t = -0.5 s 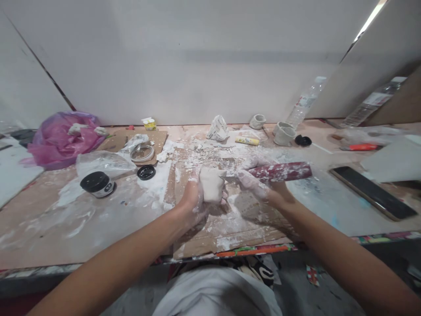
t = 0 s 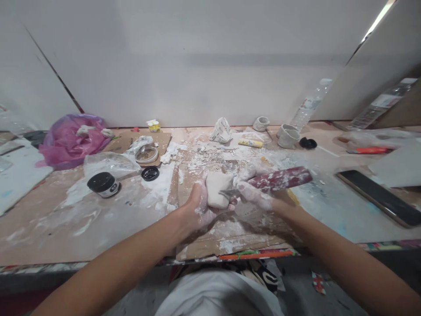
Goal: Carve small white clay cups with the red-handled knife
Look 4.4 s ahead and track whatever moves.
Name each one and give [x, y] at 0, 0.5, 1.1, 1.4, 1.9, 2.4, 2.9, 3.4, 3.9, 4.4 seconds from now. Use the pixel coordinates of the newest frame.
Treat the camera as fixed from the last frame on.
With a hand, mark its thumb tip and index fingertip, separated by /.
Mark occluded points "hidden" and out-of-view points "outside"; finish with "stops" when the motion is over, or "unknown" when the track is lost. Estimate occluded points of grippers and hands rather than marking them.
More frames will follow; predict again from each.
red-handled knife: [268, 182] [264, 180] [274, 172] [259, 183] [269, 178] [259, 188] [266, 179] [275, 175] [274, 176] [275, 178]
left hand: [213, 180]/[230, 179] [214, 177]/[230, 176] [212, 178]/[229, 176] [213, 171]/[228, 168] [209, 172]/[224, 174] [213, 178]/[222, 174] [208, 171]/[224, 177] [207, 171]/[225, 182] [206, 168]/[226, 180] [209, 173]/[222, 177]
right hand: [231, 189]/[242, 189] [233, 183]/[244, 183] [238, 176]/[248, 180] [229, 194]/[229, 188] [236, 184]/[239, 185] [229, 189]/[240, 188] [231, 184]/[244, 188] [237, 173]/[252, 181] [237, 172]/[251, 182] [235, 180]/[247, 186]

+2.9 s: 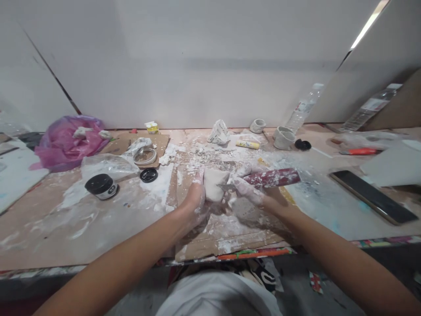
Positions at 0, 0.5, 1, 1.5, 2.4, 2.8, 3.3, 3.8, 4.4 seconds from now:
red-handled knife: [262, 180] [271, 175] [269, 176] [270, 179] [268, 178] [267, 178] [262, 185] [254, 189] [259, 179]
right hand: [228, 184]/[241, 188] [234, 173]/[249, 181] [235, 173]/[248, 182] [233, 181]/[244, 186] unknown

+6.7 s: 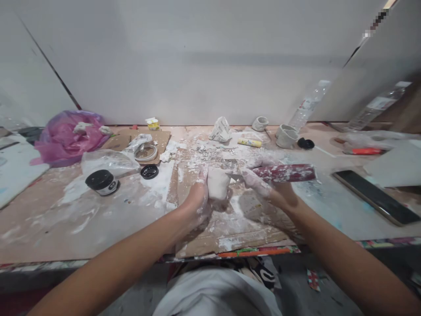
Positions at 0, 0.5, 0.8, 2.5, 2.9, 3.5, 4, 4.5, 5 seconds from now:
red-handled knife: [272, 174] [269, 177] [272, 175] [270, 185] [277, 179] [269, 186] [268, 184] [275, 178] [281, 172]
left hand: [208, 167]/[224, 182] [208, 168]/[224, 181] [207, 163]/[221, 184] [207, 165]/[228, 171] [203, 163]/[224, 175] [203, 164]/[225, 173] [205, 165]/[225, 173] [204, 169]/[226, 178] [205, 170]/[230, 182]
right hand: [236, 178]/[249, 179] [237, 182]/[245, 181] [237, 175]/[250, 178] [232, 194]/[231, 190] [239, 183]/[242, 175] [236, 193]/[238, 188] [234, 191]/[233, 184] [235, 185]/[242, 183] [242, 179]/[252, 176]

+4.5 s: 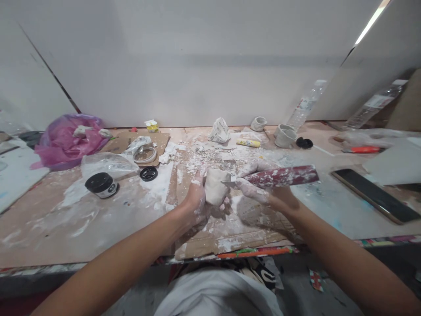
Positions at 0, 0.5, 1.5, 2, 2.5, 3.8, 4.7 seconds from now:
red-handled knife: [272, 178] [278, 172] [278, 176] [286, 174] [271, 184] [268, 183] [266, 187]
right hand: [232, 186]/[240, 184] [239, 179]/[250, 176] [238, 181]/[248, 179] [242, 177]/[252, 175] [234, 190]/[240, 186] [232, 193]/[237, 187] [231, 199]/[238, 192]

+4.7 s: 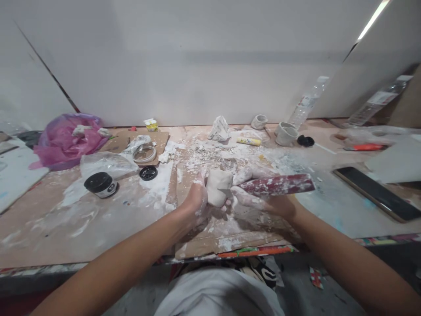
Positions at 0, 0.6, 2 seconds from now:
small white clay cup: [219, 188] [222, 192] [226, 195]
red-handled knife: [268, 186] [286, 171] [288, 171]
left hand: [209, 174]/[228, 179] [212, 169]/[233, 186] [216, 175]/[238, 194]
right hand: [232, 199]/[239, 192] [244, 177]/[250, 176] [243, 179]/[256, 178]

